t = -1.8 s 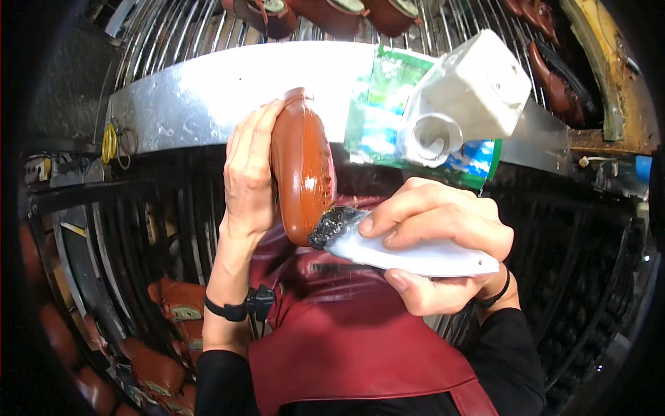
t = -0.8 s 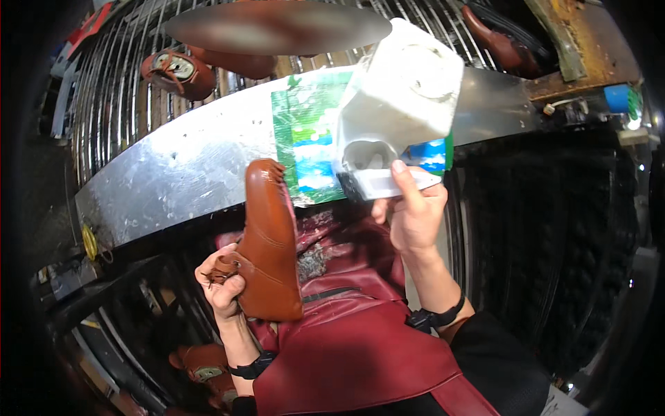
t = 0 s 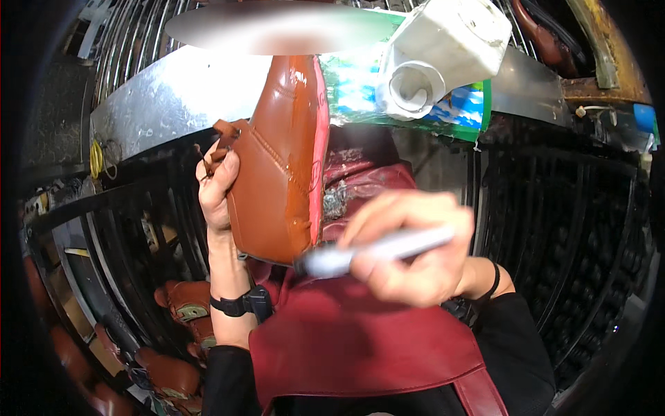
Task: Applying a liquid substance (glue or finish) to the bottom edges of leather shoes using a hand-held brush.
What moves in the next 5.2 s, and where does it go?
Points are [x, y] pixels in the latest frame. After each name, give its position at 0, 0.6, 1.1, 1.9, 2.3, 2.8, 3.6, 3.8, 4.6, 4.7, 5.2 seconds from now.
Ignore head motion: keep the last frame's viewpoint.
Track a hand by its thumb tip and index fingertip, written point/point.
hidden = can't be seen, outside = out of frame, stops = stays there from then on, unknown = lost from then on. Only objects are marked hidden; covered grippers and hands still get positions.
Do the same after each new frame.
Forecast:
white-handled brush with black bristles: [372, 251] [413, 194] [399, 71] [338, 65] [383, 61] [389, 99] [415, 108] [344, 129] [327, 216] [328, 272] [365, 222]
brown leather shoe: [279, 161] [263, 132] [266, 143] [173, 35] [188, 2] outside stops
brown leather shoe: [187, 302] [187, 302] [187, 302] hidden hidden [198, 294] [248, 183] [259, 171] [260, 170] [263, 170] [267, 157]
left hand: [230, 153]/[248, 131] [231, 122]/[246, 95] [202, 162]/[221, 124] [144, 31]/[152, 28] outside/[177, 1] [186, 292]/[181, 305] [230, 174]/[208, 167] [257, 170]/[241, 167] [253, 157]/[240, 152] [254, 154]/[242, 147] [249, 136]/[236, 107]
right hand: [362, 256]/[361, 240] [407, 225]/[376, 180] [419, 58]/[402, 54] [354, 59]/[339, 68] [414, 56]/[400, 61] [413, 87]/[397, 87] [434, 95]/[419, 99] [353, 119]/[345, 118] [326, 227]/[315, 216] [335, 280]/[319, 262] [352, 238]/[345, 211]

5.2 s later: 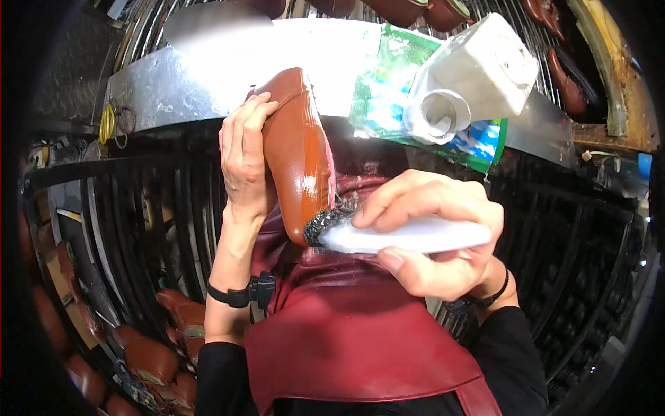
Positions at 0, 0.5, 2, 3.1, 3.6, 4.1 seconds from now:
white-handled brush with black bristles: [397, 234] [394, 47] [385, 214] [401, 75] [336, 105] [413, 90]
brown leather shoe: [295, 156] [271, 35] [297, 159] [286, 150] [242, 91] [228, 5]
left hand: [277, 132]/[272, 101] [269, 86]/[264, 31] [251, 151]/[273, 118] [232, 189]/[250, 133] [198, 132]/[222, 102] outside
right hand: [381, 248]/[381, 221] [394, 70]/[387, 35] [378, 216]/[379, 210] [417, 76]/[399, 72] [345, 97]/[330, 107] [438, 86]/[421, 90]

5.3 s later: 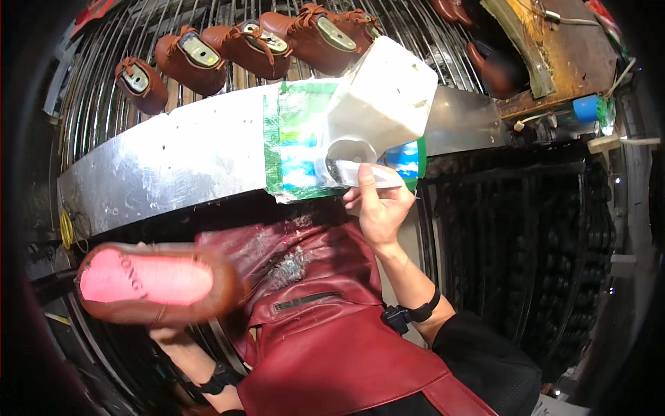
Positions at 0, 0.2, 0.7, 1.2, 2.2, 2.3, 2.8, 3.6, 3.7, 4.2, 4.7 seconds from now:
white-handled brush with black bristles: [369, 176] [354, 174] [253, 173] [290, 296] [281, 197] [260, 138] [371, 173] [313, 291] [314, 325] [326, 297] [278, 160]
brown leather shoe: [161, 284] [204, 259] [212, 239] [216, 250] [195, 172] [182, 137] [226, 221] [234, 240] [231, 237] [211, 225] [217, 218]
left hand: [140, 292]/[129, 269] [187, 244]/[161, 237] [217, 242]/[197, 236] [210, 235]/[196, 224] [196, 187]/[180, 148] [190, 187]/[175, 134] [206, 261]/[190, 221] [199, 261]/[206, 223] [193, 256]/[201, 218] [168, 221]/[190, 204] [176, 227]/[186, 201]
right hand: [363, 167]/[359, 167] [374, 161]/[359, 169] [244, 168]/[248, 170] [290, 306]/[283, 295] [289, 224]/[259, 190] [262, 162]/[249, 138] [366, 166]/[367, 164] [306, 297]/[305, 287] [303, 329]/[303, 319] [318, 312]/[305, 292] [281, 134]/[274, 148]

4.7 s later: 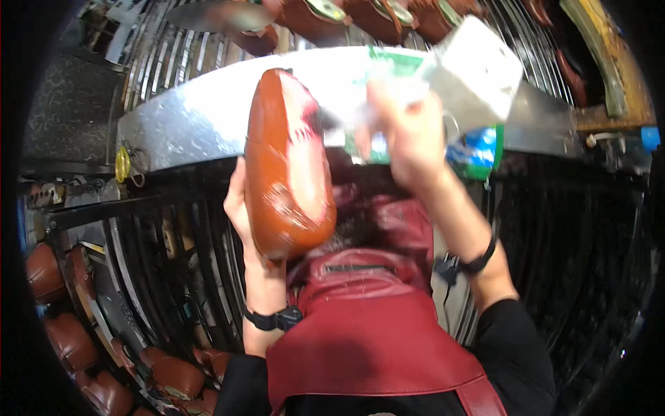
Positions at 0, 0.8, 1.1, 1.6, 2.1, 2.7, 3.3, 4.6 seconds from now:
white-handled brush with black bristles: [364, 114] [424, 123] [417, 129] [464, 155] [434, 152] [331, 102] [352, 286] [411, 83]
brown leather shoe: [288, 166] [207, 40] [223, 35] stops
brown leather shoe: hidden hidden hidden [232, 313] [253, 202] [283, 195] [289, 195] [275, 89]
left hand: [244, 167]/[259, 145] [214, 50]/[179, 61] [221, 313]/[213, 316] [215, 314]/[219, 305] [256, 176]/[234, 157] [280, 192]/[270, 191] [283, 180]/[272, 172] [265, 133]/[261, 74]
right hand: [370, 90]/[361, 103] [452, 110]/[431, 119] [439, 115]/[419, 115] [466, 145]/[466, 139] [451, 140]/[437, 145] [324, 98]/[325, 103] [344, 290]/[335, 276] [414, 90]/[396, 92]

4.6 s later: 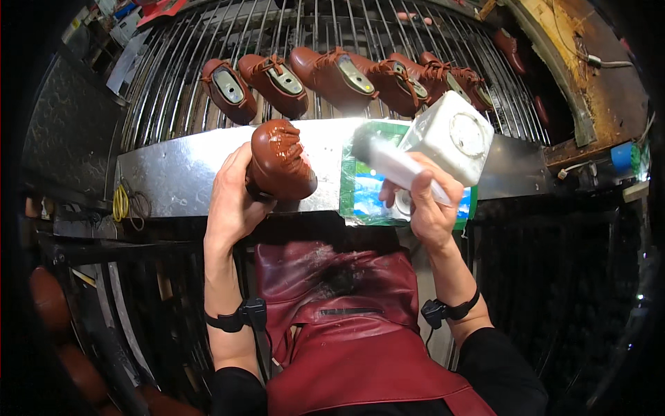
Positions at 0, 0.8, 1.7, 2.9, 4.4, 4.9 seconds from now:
white-handled brush with black bristles: [400, 166] [437, 226] [384, 290] [395, 251] [389, 198] [371, 205]
brown leather shoe: [282, 160] [293, 261] [292, 254] [303, 260] [290, 227] [206, 127]
left hand: [271, 199]/[270, 146] [281, 301]/[268, 253] [265, 277]/[276, 239] [277, 285]/[286, 245] [305, 249]/[290, 224] [184, 114]/[179, 109]
right hand: [403, 174]/[388, 172] [456, 213]/[441, 217] [394, 280]/[387, 278] [400, 245]/[393, 244] [391, 211]/[374, 194] [385, 199]/[370, 206]

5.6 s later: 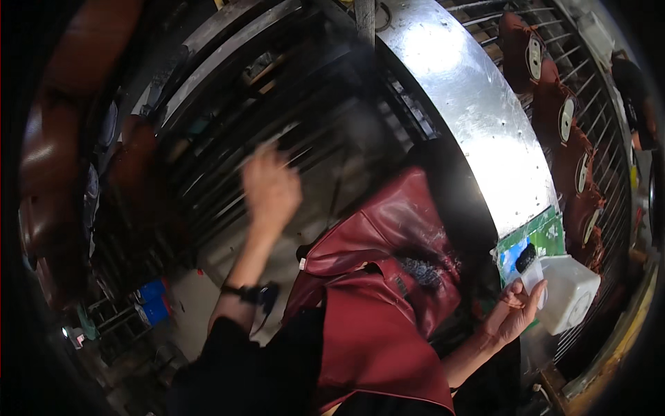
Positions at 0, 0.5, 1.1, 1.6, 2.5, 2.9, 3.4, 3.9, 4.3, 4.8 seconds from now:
white-handled brush with black bristles: [532, 275] [524, 317] [531, 307] [520, 256] [512, 307] [518, 347] [574, 274] [526, 310] [540, 306] [471, 354]
brown leather shoe: hidden hidden [480, 158] [464, 214] [478, 232] [495, 237] [551, 178] [481, 231] [477, 254] [489, 241]
left hand: [288, 172]/[282, 164] [244, 161]/[243, 153] [469, 206]/[483, 172] [453, 217]/[471, 208] [483, 217]/[508, 204] [497, 218]/[533, 199] [513, 187]/[562, 165] [463, 235]/[474, 198] [461, 257]/[475, 222] [489, 218]/[494, 211]
right hand: [544, 283]/[537, 269] [531, 316]/[528, 310] [539, 312]/[533, 306] [523, 250]/[521, 246] [511, 313]/[510, 305] [505, 349]/[525, 339] [563, 278]/[578, 267] [534, 308]/[529, 305] [546, 311]/[540, 307] [464, 354]/[473, 346]

